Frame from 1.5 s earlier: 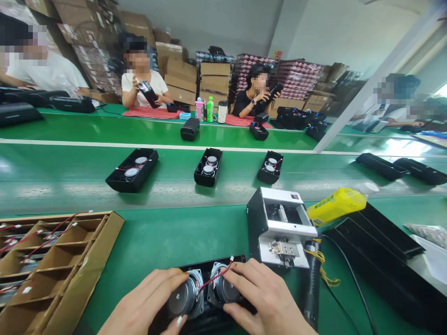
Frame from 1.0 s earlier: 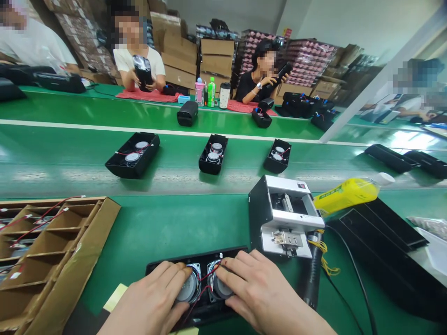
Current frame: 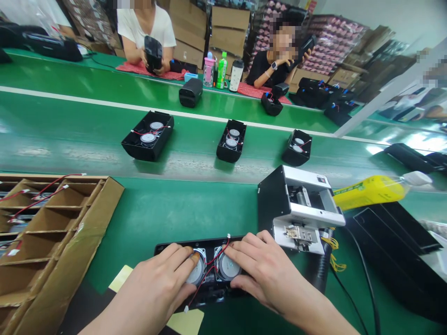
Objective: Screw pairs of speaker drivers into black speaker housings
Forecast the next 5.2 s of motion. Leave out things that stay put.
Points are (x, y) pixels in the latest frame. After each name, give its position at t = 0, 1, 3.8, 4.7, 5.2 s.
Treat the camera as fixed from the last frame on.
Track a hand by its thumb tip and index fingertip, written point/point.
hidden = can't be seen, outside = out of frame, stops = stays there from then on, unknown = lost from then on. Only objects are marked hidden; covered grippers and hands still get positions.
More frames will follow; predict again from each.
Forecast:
black electric screwdriver: (321, 266) (321, 266) outside outside outside
round silver speaker driver: (194, 267) (193, 268) (213, 263) stops
right hand: (228, 280)/(223, 254) (225, 281)/(222, 257) outside outside outside/(444, 220)

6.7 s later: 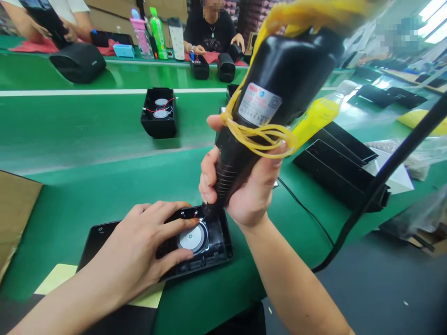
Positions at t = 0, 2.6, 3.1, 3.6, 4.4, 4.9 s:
black electric screwdriver: (257, 114) (426, 80) hidden (162, 124) (171, 134) (134, 155)
left hand: (193, 248)/(198, 226) (170, 275)/(195, 241) (204, 255)/(189, 208) (210, 252)/(183, 227) (210, 252)/(182, 227) (208, 250)/(184, 223)

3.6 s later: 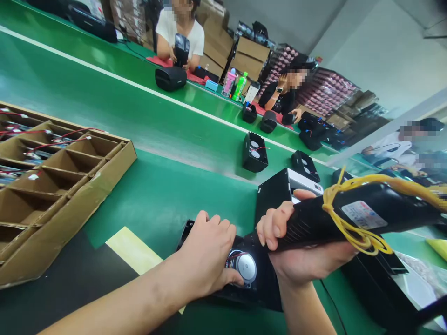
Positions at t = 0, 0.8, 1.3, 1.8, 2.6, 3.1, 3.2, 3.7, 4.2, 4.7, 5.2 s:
black electric screwdriver: (342, 214) (332, 214) (323, 221) (311, 226) outside outside outside outside outside (369, 212) (321, 206)
left hand: (245, 285)/(225, 247) (245, 284)/(225, 247) (244, 282)/(227, 245) (238, 283)/(230, 245) (234, 261)/(242, 234) (208, 249)/(215, 228) (206, 249)/(215, 227) (202, 248)/(213, 227) (206, 255)/(218, 241) (206, 261)/(218, 246) (210, 265)/(221, 247)
right hand: (387, 242)/(298, 193) (372, 237)/(292, 194) (352, 253)/(274, 212) (314, 242)/(269, 213) outside/(414, 213) outside/(433, 212) outside/(428, 214) outside/(416, 215) unknown

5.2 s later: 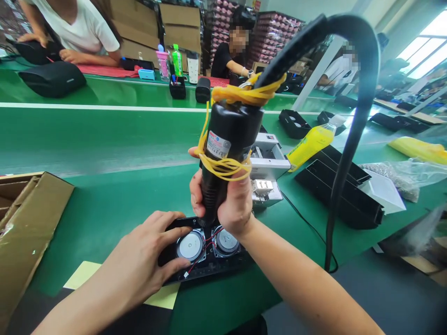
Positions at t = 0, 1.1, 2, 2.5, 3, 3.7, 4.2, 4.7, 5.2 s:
black electric screwdriver: (223, 156) (199, 183) (365, 128) (383, 133) hidden (150, 161) (152, 164) (136, 178) (152, 190)
left hand: (187, 255)/(193, 234) (184, 253)/(193, 235) (180, 252)/(187, 232) (175, 250)/(167, 210) (182, 259)/(175, 215) (188, 261)/(168, 233) (188, 258)/(166, 235) (186, 256)/(166, 234) (184, 258)/(165, 236)
right hand: (238, 163)/(202, 189) (230, 193)/(192, 211) (415, 133)/(323, 123) outside/(325, 119) unknown

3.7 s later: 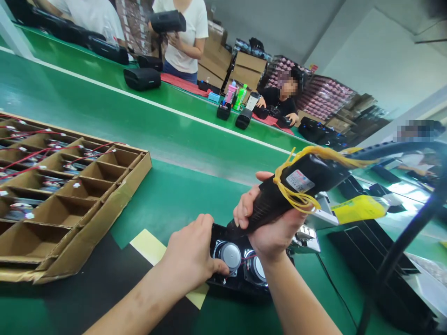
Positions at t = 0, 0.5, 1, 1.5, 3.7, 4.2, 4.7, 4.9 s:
black electric screwdriver: (288, 191) (280, 191) (272, 197) (261, 205) (442, 234) (408, 210) outside outside
right hand: (313, 200)/(258, 178) (302, 200)/(252, 178) (292, 211)/(241, 189) (279, 216)/(235, 198) outside/(394, 205) outside/(364, 189) outside/(414, 220) outside

